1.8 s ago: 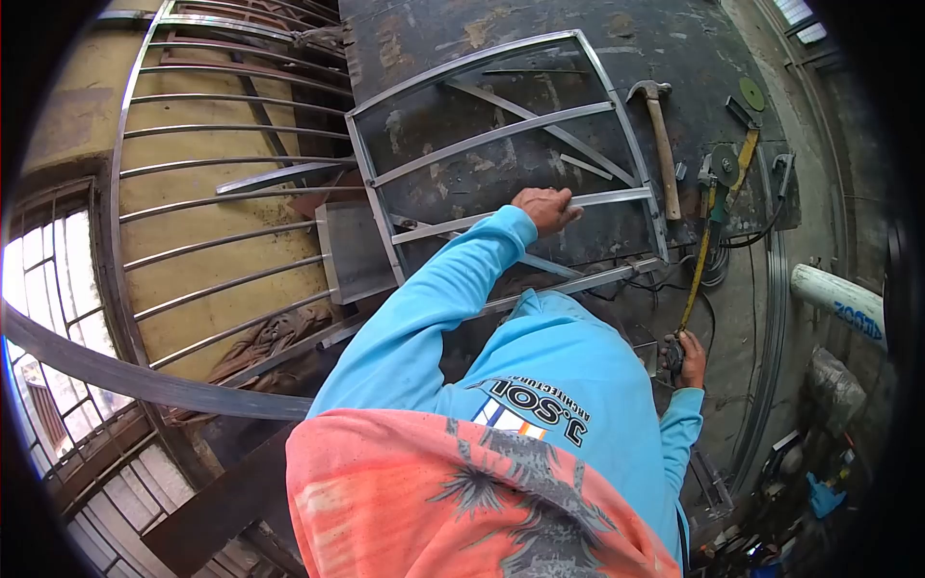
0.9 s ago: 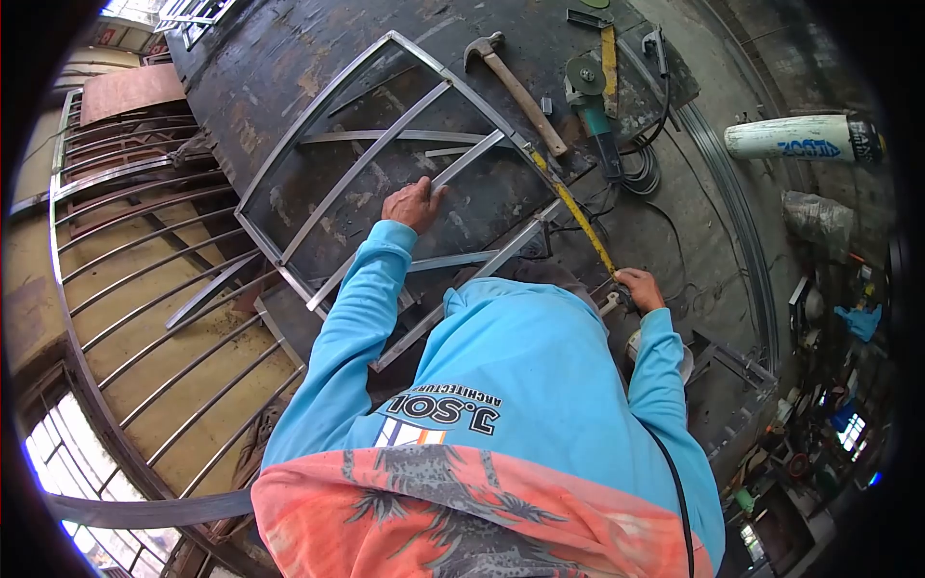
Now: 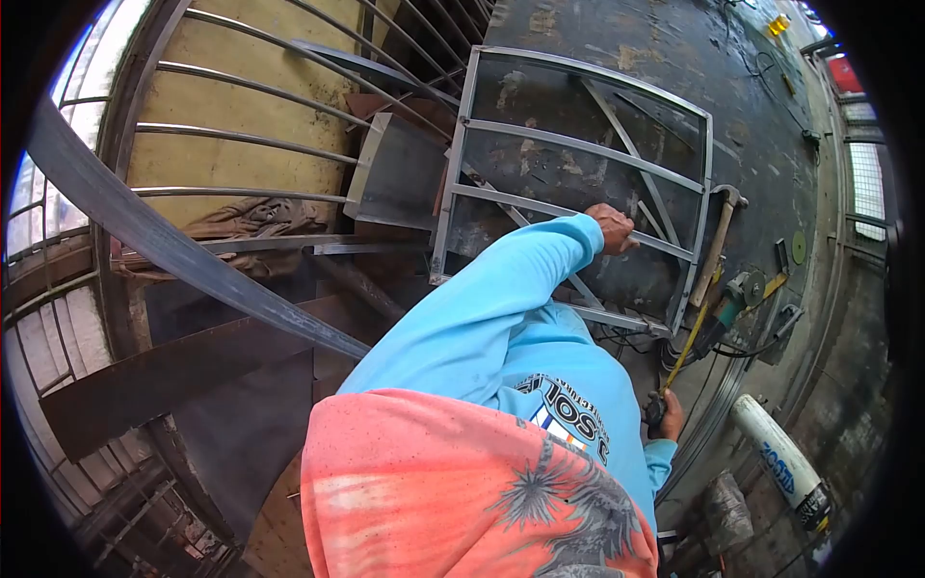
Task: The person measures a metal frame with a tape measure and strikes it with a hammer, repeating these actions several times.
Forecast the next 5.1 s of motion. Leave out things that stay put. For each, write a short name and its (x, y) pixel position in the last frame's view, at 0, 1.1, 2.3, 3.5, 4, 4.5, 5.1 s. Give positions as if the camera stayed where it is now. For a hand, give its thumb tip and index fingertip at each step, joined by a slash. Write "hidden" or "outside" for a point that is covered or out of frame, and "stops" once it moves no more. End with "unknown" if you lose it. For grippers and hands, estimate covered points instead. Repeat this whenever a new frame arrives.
tape measure with yellow blade: (655, 410) (632, 399) (649, 254) (645, 260) (644, 267) (647, 279) (665, 316)
square metal crossbar: (585, 218) (606, 222) (581, 218) (584, 229) (596, 230) (603, 217) (609, 227)
left hand: (634, 246)/(618, 234) (638, 246)/(622, 230) (623, 243)/(620, 228) (562, 234)/(549, 215) (618, 217)/(613, 215) (687, 256)/(666, 247) (698, 267)/(676, 254)
right hand: (669, 391)/(661, 389) (642, 385)/(638, 385) (667, 231)/(655, 231) (662, 238)/(651, 239) (664, 248)/(652, 245) (675, 270)/(664, 255) (689, 308)/(681, 301)

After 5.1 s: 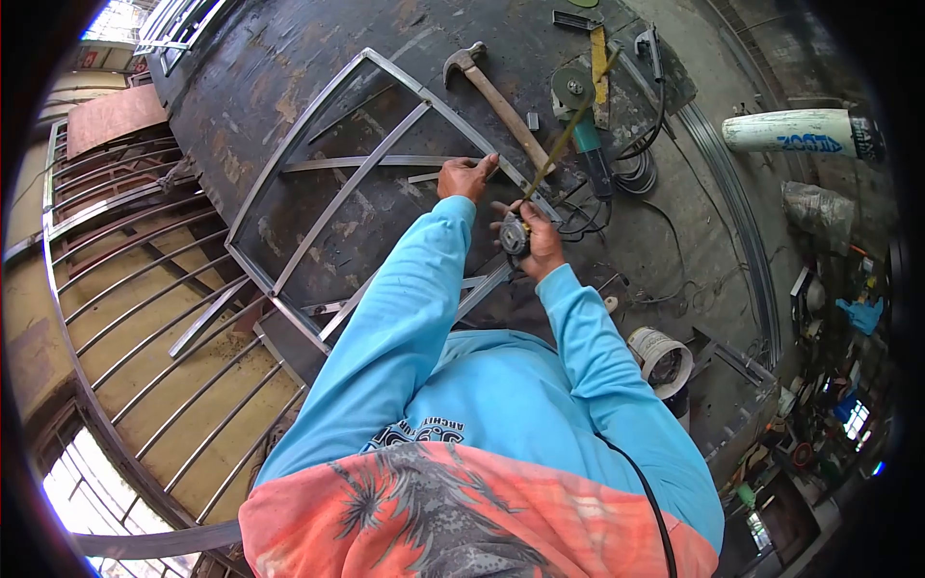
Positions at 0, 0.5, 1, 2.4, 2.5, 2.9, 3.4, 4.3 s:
tape measure with yellow blade: (515, 236) (573, 257) (583, 262) (622, 295) (622, 296) (614, 306) (607, 301) (603, 303)
left hand: (497, 157)/(477, 169) (489, 147)/(480, 166) (500, 159)/(486, 167) (373, 317)/(348, 308) (352, 323)/(325, 308) (342, 330)/(329, 313) (356, 307)/(342, 299) (488, 176)/(472, 178)
right hand: (526, 201)/(513, 205) (590, 228)/(578, 230) (600, 233)/(588, 236) (607, 279)/(604, 280) (606, 279)/(604, 280) (603, 288)/(604, 287) (597, 285)/(599, 285) (593, 284)/(594, 284)

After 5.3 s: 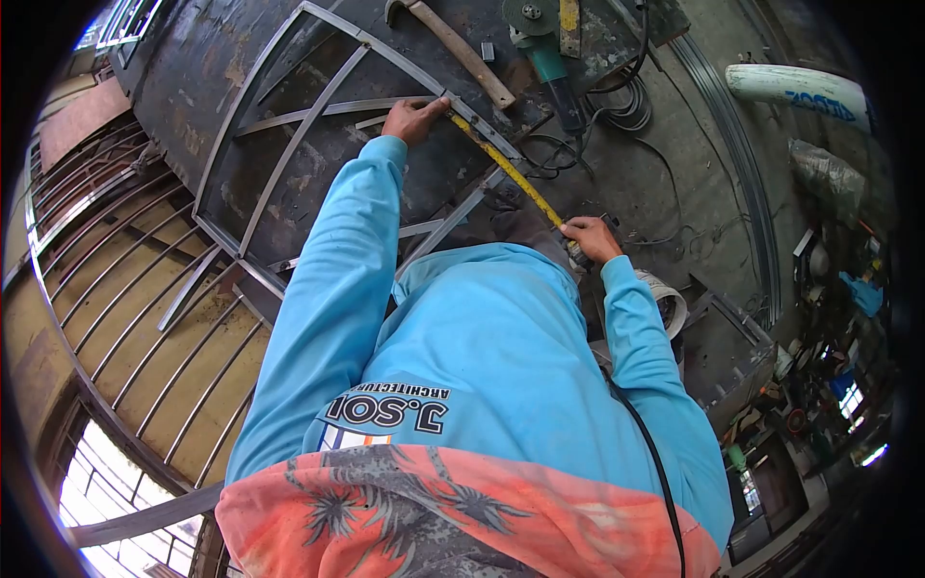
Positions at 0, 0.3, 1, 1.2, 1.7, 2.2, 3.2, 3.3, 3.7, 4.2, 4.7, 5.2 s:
tape measure with yellow blade: (577, 251) (575, 251) (576, 251) (580, 249) (532, 186) (537, 199) (551, 211) (558, 220) (572, 210) (487, 84) (442, 68) (442, 68)
square metal crossbar: (353, 173) (353, 172) (351, 174) (357, 191) (349, 202) (349, 202) (351, 197) stops
left hand: (448, 99)/(437, 108) (447, 97)/(437, 104) (442, 97)/(431, 104) (409, 104)/(410, 116) (396, 69)/(399, 76) (384, 57)/(387, 63) (389, 180)/(380, 170) (377, 188)/(369, 180) (365, 201)/(353, 199) (367, 197)/(354, 201) (363, 201)/(354, 196) (375, 190)/(362, 188)
right hand: (563, 227)/(564, 228) (562, 227)/(563, 229) (563, 227)/(565, 229) (564, 227)/(565, 229) (514, 167)/(522, 167) (522, 177)/(530, 176) (534, 189)/(537, 193) (540, 198)/(542, 204) (560, 181)/(555, 190) (466, 76)/(481, 74) (552, 72)/(557, 72) (468, 60)/(481, 46)

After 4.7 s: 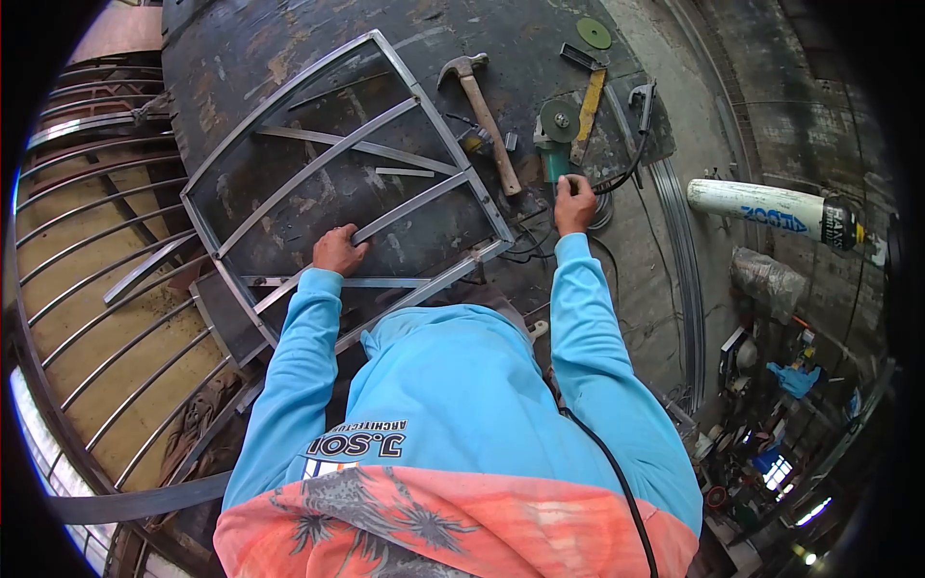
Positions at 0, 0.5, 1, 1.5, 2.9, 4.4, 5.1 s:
wooden-handled claw hammer: (484, 120) (488, 109) (542, 219) (502, 197) (550, 216) (518, 217) (480, 86)
left hand: (367, 243)/(357, 236) (380, 236)/(365, 230) (380, 233)/(365, 227) (381, 234)/(364, 229) (438, 178)/(418, 188) (388, 225)/(369, 216) (254, 311)/(235, 299)
right hand: (563, 176)/(566, 177) (497, 145)/(509, 135) (608, 215)/(590, 193) (551, 174)/(545, 167) (622, 239)/(612, 212) (530, 287)/(529, 271) (477, 126)/(491, 133)

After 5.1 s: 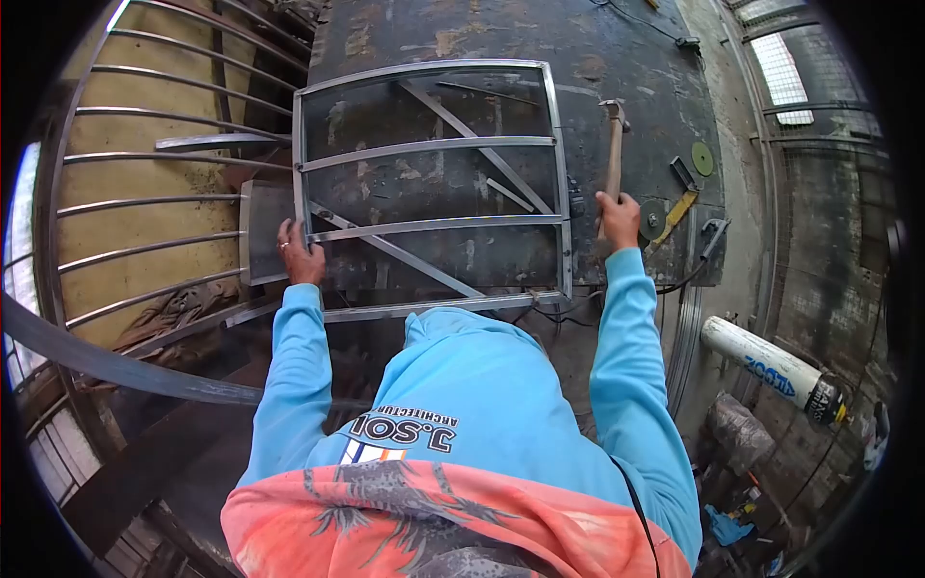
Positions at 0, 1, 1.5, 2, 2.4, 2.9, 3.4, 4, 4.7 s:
tape measure with yellow blade: (575, 201) (575, 201) (575, 201) (575, 201) (575, 201) (575, 201) (582, 196) (573, 330) (567, 355)
left hand: (311, 239)/(300, 218) (307, 239)/(305, 230) (308, 240)/(307, 231) (309, 242)/(307, 233) (312, 241)/(310, 234) (298, 219)/(283, 210) (468, 271)/(459, 239) (568, 323)/(561, 325) (553, 324)/(543, 312)
right hand: (598, 193)/(602, 203) (311, 244)/(314, 235) (312, 245)/(316, 239) (312, 245)/(315, 238) (309, 242)/(317, 233) (560, 213)/(566, 210) (584, 192)/(590, 189) (577, 331)/(588, 313) (557, 359)/(575, 337)

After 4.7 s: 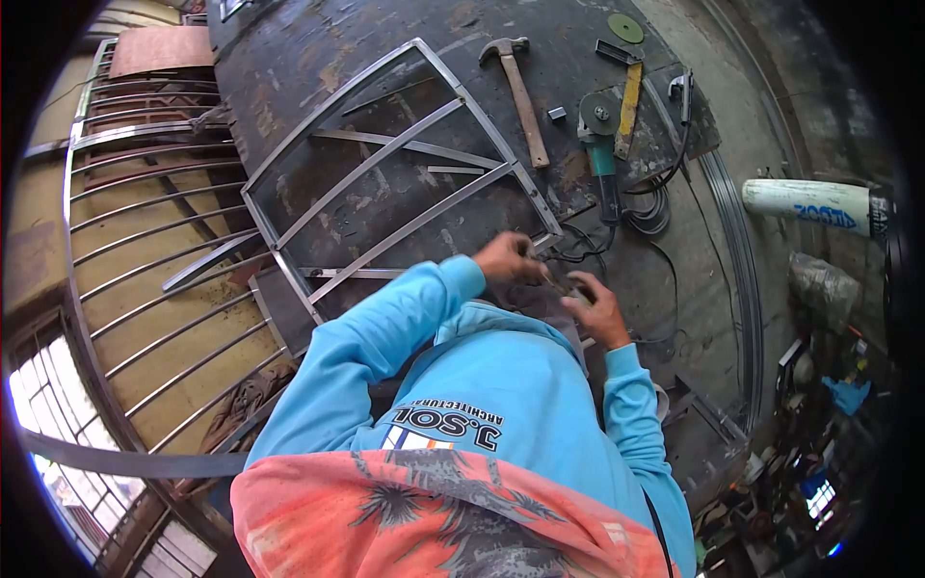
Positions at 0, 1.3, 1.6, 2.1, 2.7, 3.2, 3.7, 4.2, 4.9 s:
tape measure with yellow blade: (575, 295) (592, 323) (592, 322) (589, 319) (621, 389) (609, 380) (608, 379) (599, 342) (588, 314)
left hand: (545, 270)/(532, 263) (477, 191)/(469, 179) (473, 199)/(465, 182) (492, 188)/(488, 165) (496, 183)/(492, 169) stops
right hand: (564, 304)/(575, 272) (586, 309)/(584, 308) (585, 307)/(584, 307) (582, 306)/(581, 306) (614, 374)/(613, 374) (603, 366)/(603, 367) (602, 365)/(601, 365) (593, 328)/(593, 330) (580, 298)/(580, 299)

